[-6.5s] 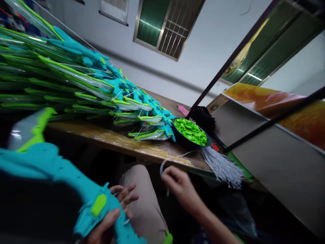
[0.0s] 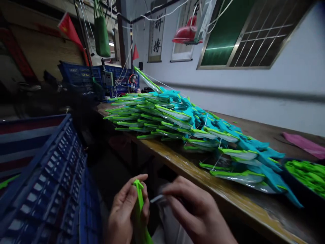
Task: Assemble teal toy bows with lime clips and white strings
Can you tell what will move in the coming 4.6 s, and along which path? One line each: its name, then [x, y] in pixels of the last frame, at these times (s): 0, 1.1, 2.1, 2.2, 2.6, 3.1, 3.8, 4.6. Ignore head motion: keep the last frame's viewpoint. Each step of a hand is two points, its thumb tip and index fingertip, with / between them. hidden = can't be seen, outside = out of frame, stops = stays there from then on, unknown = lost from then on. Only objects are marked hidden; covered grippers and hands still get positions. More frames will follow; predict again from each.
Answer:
teal toy bow with lime limbs: [142, 227] [123, 193] [131, 202] [128, 201] [128, 195] [120, 193] [121, 199] [125, 191]
white string: [156, 199] [118, 195] [140, 170] [136, 177] [133, 176] [126, 173] [132, 185] [139, 189]
left hand: [137, 186]/[142, 179] [120, 186]/[125, 192] [135, 180]/[138, 185] [133, 178]/[136, 184] [130, 175]/[133, 181] [125, 170]/[126, 182] [129, 177]/[130, 188] [135, 184]/[135, 192]
right hand: [161, 195]/[154, 201] [132, 193]/[125, 199] [147, 148]/[145, 155] [143, 165]/[141, 171] [131, 172]/[136, 175] [129, 174]/[128, 180] [137, 177]/[134, 185] [146, 183]/[142, 187]

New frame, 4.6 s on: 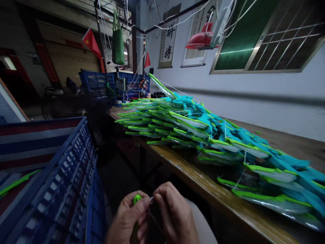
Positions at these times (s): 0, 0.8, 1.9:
teal toy bow with lime limbs: [137, 203] [136, 220] [144, 212]
white string: [151, 203] [155, 210] [162, 220]
left hand: [147, 196]/[146, 205] [148, 196]/[141, 214] [157, 206]/[152, 224]
right hand: [160, 197]/[155, 202] [170, 211]/[167, 218] [167, 218]/[166, 219]

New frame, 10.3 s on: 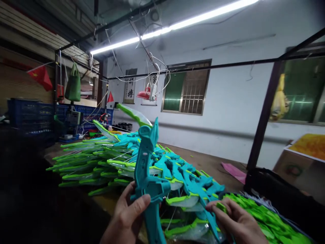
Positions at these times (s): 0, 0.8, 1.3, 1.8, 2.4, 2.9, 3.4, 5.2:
teal toy bow with lime limbs: [150, 191] hidden hidden outside outside outside outside outside
lime clip: [220, 206] outside outside outside outside outside outside outside
right hand: [209, 203]/[217, 215] outside outside outside outside outside outside outside

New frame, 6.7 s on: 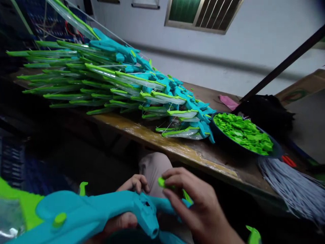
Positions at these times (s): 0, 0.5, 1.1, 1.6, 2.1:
teal toy bow with lime limbs: [142, 209] [127, 229] [129, 224] [131, 225] [132, 224]
lime clip: [162, 182] [134, 224] [134, 223] [138, 223] [138, 223]
left hand: [128, 224]/[137, 196] outside/[134, 213] [122, 238]/[133, 208] [124, 236]/[134, 208] [129, 233]/[136, 208]
right hand: [167, 189]/[165, 191] outside/[133, 235] [134, 243]/[135, 231] [139, 237]/[138, 233] [139, 243]/[137, 227]

